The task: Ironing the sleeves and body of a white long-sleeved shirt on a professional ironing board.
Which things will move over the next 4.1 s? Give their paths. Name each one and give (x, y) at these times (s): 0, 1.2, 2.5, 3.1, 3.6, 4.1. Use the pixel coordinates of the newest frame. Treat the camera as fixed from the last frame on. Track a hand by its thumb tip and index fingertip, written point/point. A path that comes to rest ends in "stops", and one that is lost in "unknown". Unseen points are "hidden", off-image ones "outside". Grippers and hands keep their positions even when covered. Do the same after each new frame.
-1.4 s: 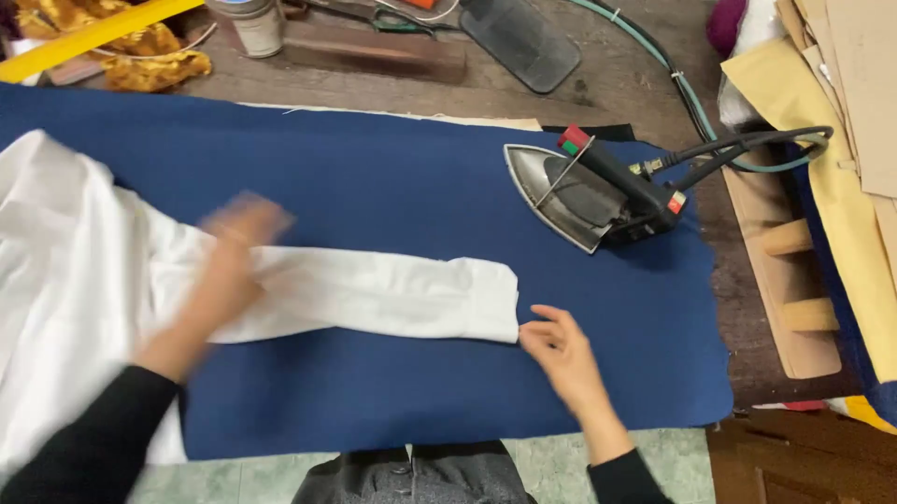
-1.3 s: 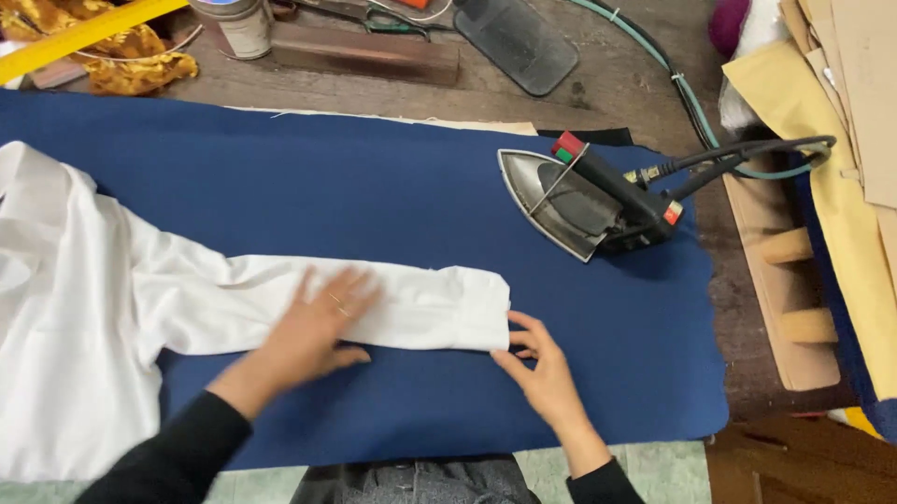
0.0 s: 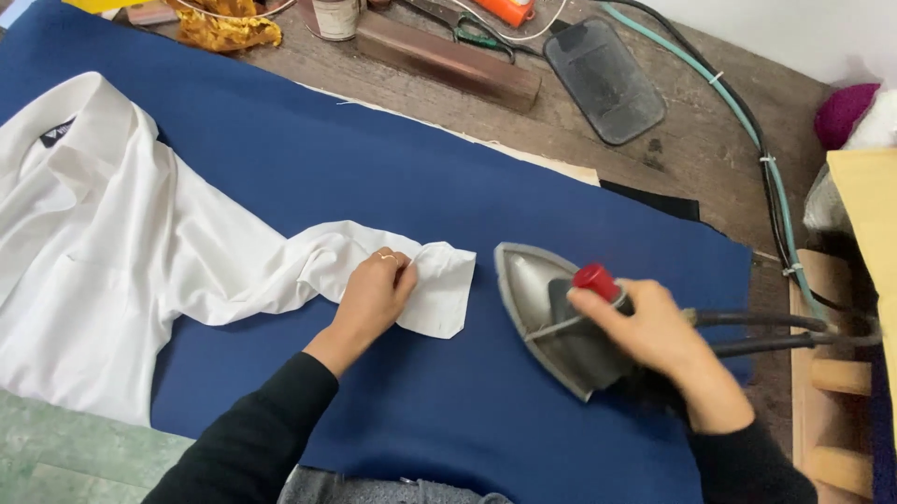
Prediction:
white long-sleeved shirt: (133, 252) (135, 231) (92, 263) (65, 272) (98, 264) (126, 261)
steam iron with black handle: (582, 325) (510, 249) (589, 322) (616, 200) (614, 207) (614, 207)
left hand: (411, 268)/(397, 290) (447, 169)/(449, 168) (363, 320)/(365, 318) (256, 325)/(265, 315) (135, 129)/(93, 121) (127, 86)/(101, 109)
right hand: (571, 296)/(600, 325) (475, 225)/(513, 239) (561, 307)/(581, 314) (589, 155)/(613, 154) (484, 260)/(490, 258) (458, 234)/(472, 237)

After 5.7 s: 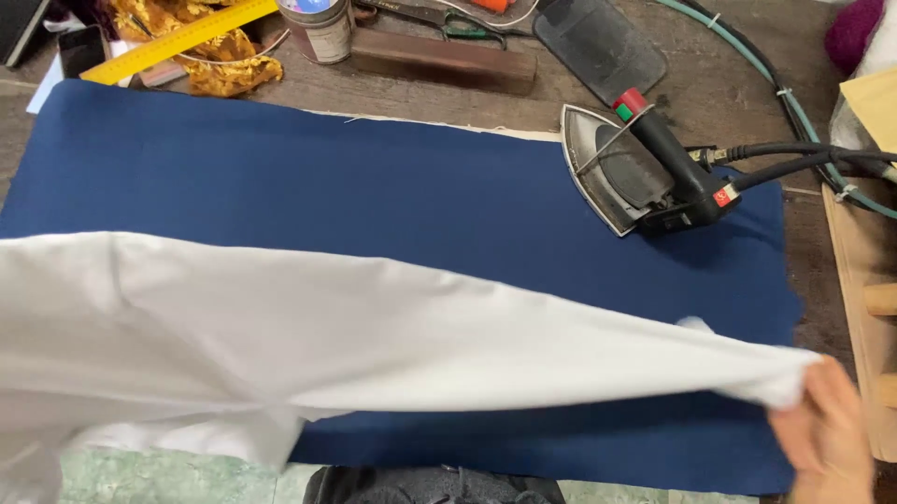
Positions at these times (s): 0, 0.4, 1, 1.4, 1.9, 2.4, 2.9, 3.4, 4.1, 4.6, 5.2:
white long-sleeved shirt: (238, 343) (331, 269) (351, 280) (351, 291) (349, 288) (351, 282) (352, 280) (349, 287) stops
steam iron with black handle: (638, 171) (638, 171) (638, 171) (638, 171) (638, 171) (638, 171) (638, 171) (638, 171) (632, 173) (588, 241) (560, 282)
right hand: (804, 371)/(798, 360) (775, 356)/(773, 351) (715, 380)/(718, 381) (683, 330)/(682, 324) (602, 295)/(605, 276) (599, 307)/(622, 273) (589, 307)/(613, 273) (568, 305)/(589, 270) (641, 138)/(643, 154) (572, 225)/(591, 231) (533, 273)/(565, 285)

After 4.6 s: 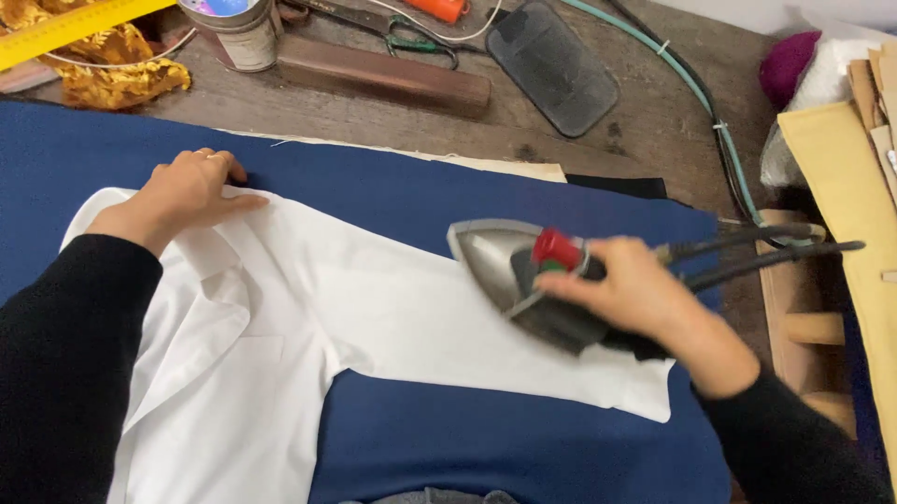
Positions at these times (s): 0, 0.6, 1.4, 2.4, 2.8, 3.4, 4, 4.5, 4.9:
steam iron with black handle: (554, 287) (523, 326) (364, 272) (549, 350) (562, 347) (419, 302) (503, 222) (592, 176) (564, 258)
left hand: (264, 199)/(237, 180) (268, 202)/(244, 193) (250, 183)/(229, 163) (269, 254)/(259, 239) (249, 238)/(243, 223) (208, 201)/(202, 199) (161, 198)/(148, 187) (136, 198)/(90, 190) (57, 193)/(35, 180)
right hand: (540, 278)/(558, 280) (497, 325)/(530, 334) (314, 253)/(367, 270) (547, 394)/(576, 373) (543, 386)/(585, 362) (371, 317)/(425, 305) (475, 202)/(489, 205) (588, 141)/(612, 165) (566, 231)/(590, 254)

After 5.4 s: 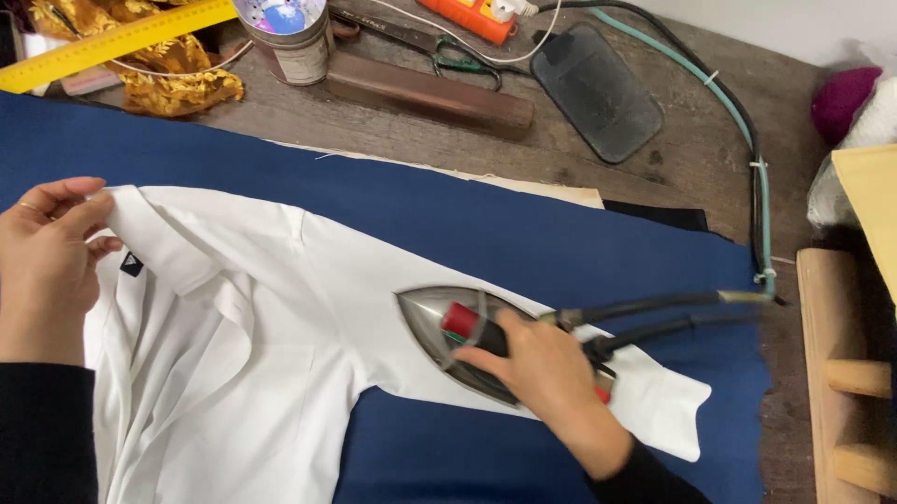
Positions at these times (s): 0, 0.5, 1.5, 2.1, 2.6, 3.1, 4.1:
white long-sleeved shirt: (308, 343) (306, 342) (309, 336) (302, 345) (248, 357) (30, 214) (247, 356)
steam iron with black handle: (476, 343) (413, 314) (645, 209) stops
left hand: (109, 196)/(95, 186) (110, 203)/(103, 190) (102, 224)/(97, 220) (118, 245)/(125, 268) unknown
right hand: (454, 353)/(505, 340) (384, 331)/(440, 319) (637, 165)/(658, 199) (690, 309)/(685, 302) (638, 382)/(638, 373) (724, 279)/(738, 288) (677, 375)/(663, 360)

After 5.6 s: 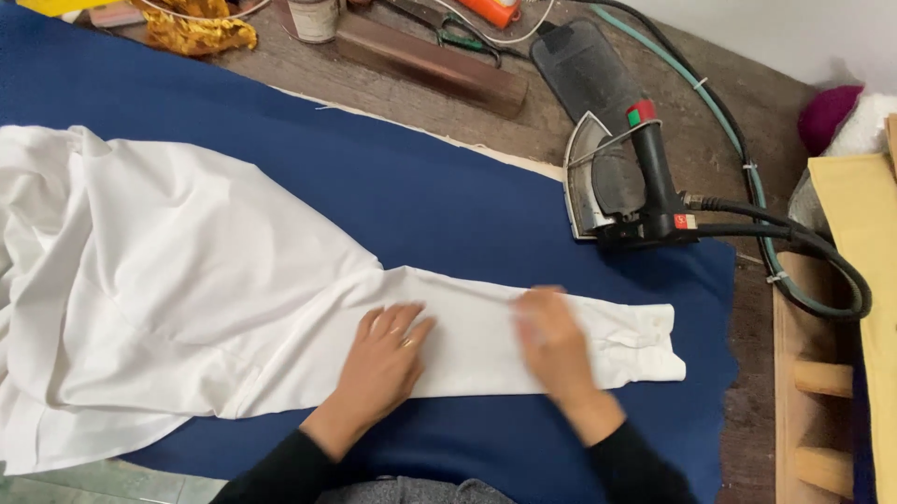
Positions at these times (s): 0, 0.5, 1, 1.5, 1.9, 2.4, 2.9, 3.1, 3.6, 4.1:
white long-sleeved shirt: (231, 287) (217, 288) (213, 292) (220, 286) (223, 288) (216, 300) (203, 290) (198, 284) (195, 303) (205, 295)
left hand: (403, 361)/(422, 321) (276, 362)/(273, 347) (214, 383)/(191, 364) (241, 388)/(223, 391) (219, 409)/(203, 413) (237, 409)/(225, 404) (376, 283)/(367, 278) (379, 292)/(365, 280) (399, 338)/(409, 312) (430, 374)/(424, 312)
right hand: (532, 310)/(527, 299) (641, 364)/(643, 351) (672, 363)/(676, 362) (670, 363)/(670, 359) (672, 360)/(672, 357) (677, 354)/(680, 350) (541, 343)/(542, 331) (539, 347)/(540, 337) (483, 347)/(482, 331) (481, 353)/(493, 316)

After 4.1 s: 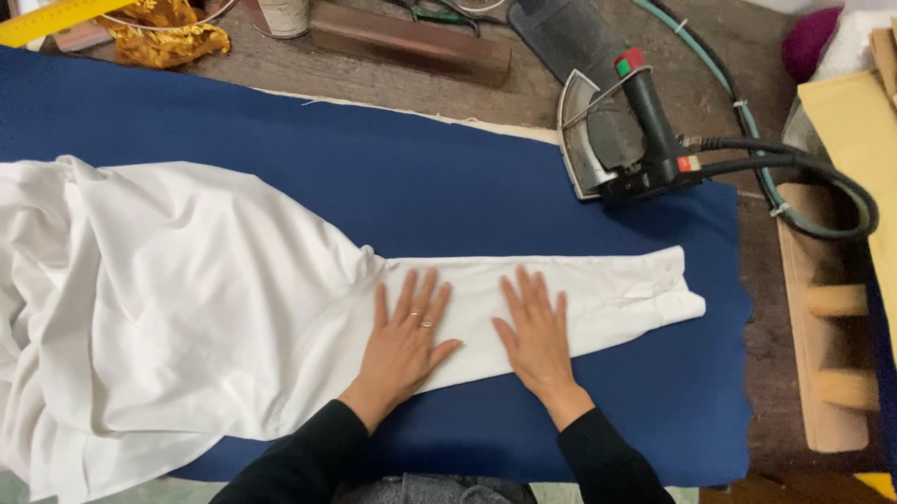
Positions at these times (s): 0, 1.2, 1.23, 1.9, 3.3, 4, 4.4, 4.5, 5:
white long-sleeved shirt: (224, 301) (219, 303) (219, 303) (219, 303) (209, 314) (216, 304) (232, 301) (237, 301) (229, 304)
steam iron with black handle: (621, 137) (599, 228) (587, 244) (538, 291) (374, 360) (380, 357) (524, 316) (546, 314) (504, 328)
left hand: (460, 343)/(445, 284) (339, 383)/(323, 358) (349, 377)/(334, 351) (386, 356)/(371, 312) (244, 411)/(217, 434) (264, 394)/(244, 413) (255, 402)/(246, 413) stops
right hand: (506, 317)/(513, 278) (595, 199)/(622, 222) (590, 219)/(617, 238) (506, 298)/(545, 299) (350, 417)/(397, 371) (369, 411)/(412, 360) (528, 365)/(562, 327) (550, 359)/(584, 325) (501, 380)/(538, 337)

